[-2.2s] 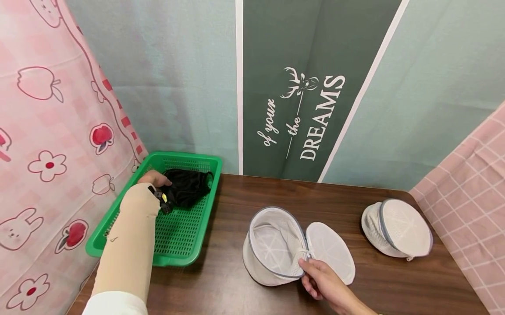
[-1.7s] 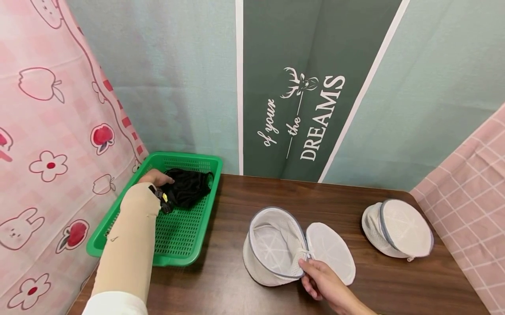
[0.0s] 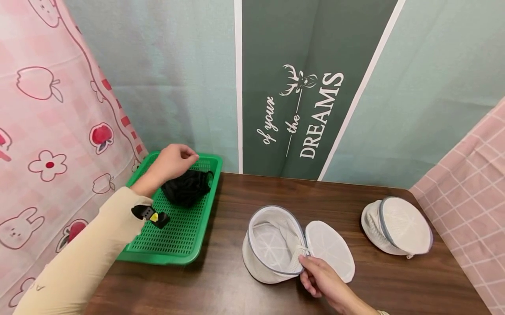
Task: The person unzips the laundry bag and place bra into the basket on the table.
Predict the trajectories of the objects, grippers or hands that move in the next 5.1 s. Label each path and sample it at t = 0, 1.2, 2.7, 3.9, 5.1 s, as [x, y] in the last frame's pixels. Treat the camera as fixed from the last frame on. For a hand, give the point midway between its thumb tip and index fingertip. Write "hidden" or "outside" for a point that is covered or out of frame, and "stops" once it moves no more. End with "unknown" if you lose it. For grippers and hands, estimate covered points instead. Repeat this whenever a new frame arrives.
white mesh laundry bag with gray zipper: [277, 245] [278, 246] [280, 238] [282, 213] [281, 192]
left hand: [200, 159] [250, 245] [263, 247] [266, 217] [265, 193]
right hand: [306, 270] [309, 270] [307, 262] [307, 229] [303, 204]

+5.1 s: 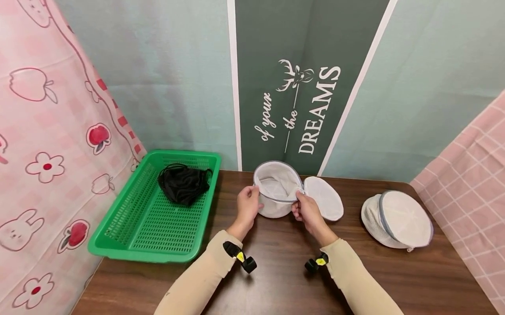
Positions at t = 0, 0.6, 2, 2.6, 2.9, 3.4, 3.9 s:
left hand: [264, 190] [263, 188] [264, 203] [277, 219] [283, 225] [297, 238] [304, 251]
right hand: [302, 200] [302, 197] [311, 204] [337, 196] [361, 191] [417, 193] [444, 220]

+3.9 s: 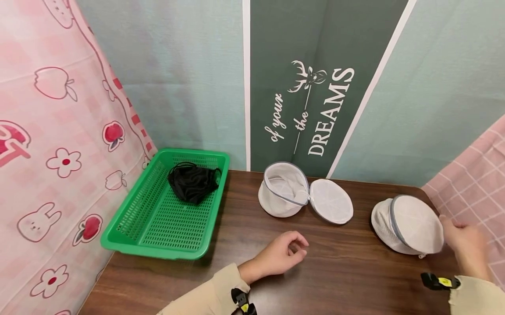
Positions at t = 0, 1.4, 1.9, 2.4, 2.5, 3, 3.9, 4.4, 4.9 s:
white mesh laundry bag with gray zipper: [408, 225] hidden hidden [381, 241] [377, 242] [345, 244] [317, 243] [312, 243] [306, 241]
left hand: [313, 254] [302, 251] [293, 240] [289, 241] [290, 241] [293, 243] [296, 244] [291, 238] [282, 233]

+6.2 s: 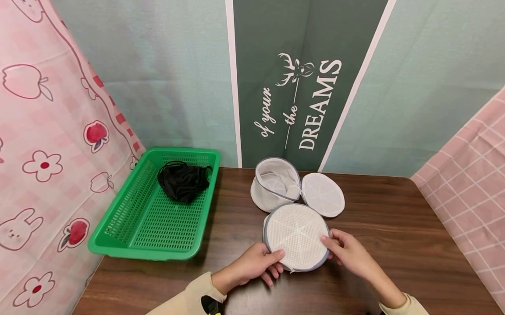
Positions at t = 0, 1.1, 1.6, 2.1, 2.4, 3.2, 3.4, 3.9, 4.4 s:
right hand: [332, 246] [321, 276] [306, 283] [309, 276] [310, 274] [312, 274] stops

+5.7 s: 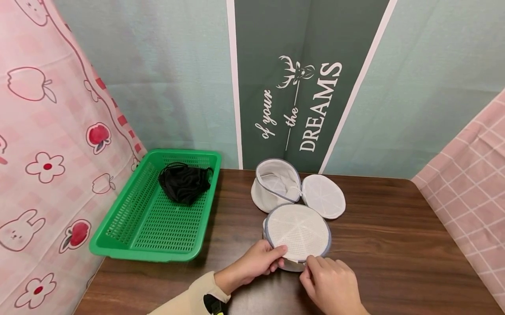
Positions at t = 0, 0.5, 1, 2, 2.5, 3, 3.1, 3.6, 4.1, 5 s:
white mesh laundry bag with gray zipper: [297, 236] [295, 236] [292, 236] [291, 237] [290, 236] [289, 236] [289, 236] [287, 235] stops
left hand: [290, 260] [287, 258] [284, 256] [280, 255] [279, 246] [290, 265] [292, 267] [297, 270] [292, 268] [290, 268]
right hand: [321, 275] [328, 274] [334, 270] [340, 264] [335, 271] [329, 273] [327, 273] [317, 275] [309, 275] [315, 275]

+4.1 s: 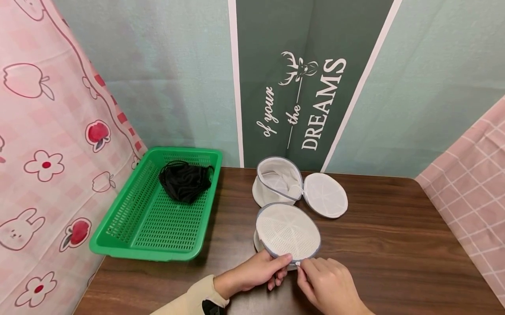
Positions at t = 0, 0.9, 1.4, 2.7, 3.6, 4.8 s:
left hand: [294, 268] [291, 268] [287, 268] [280, 268] [279, 267] [273, 261]
right hand: [310, 276] [317, 276] [324, 273] [334, 265] [334, 265] [330, 283]

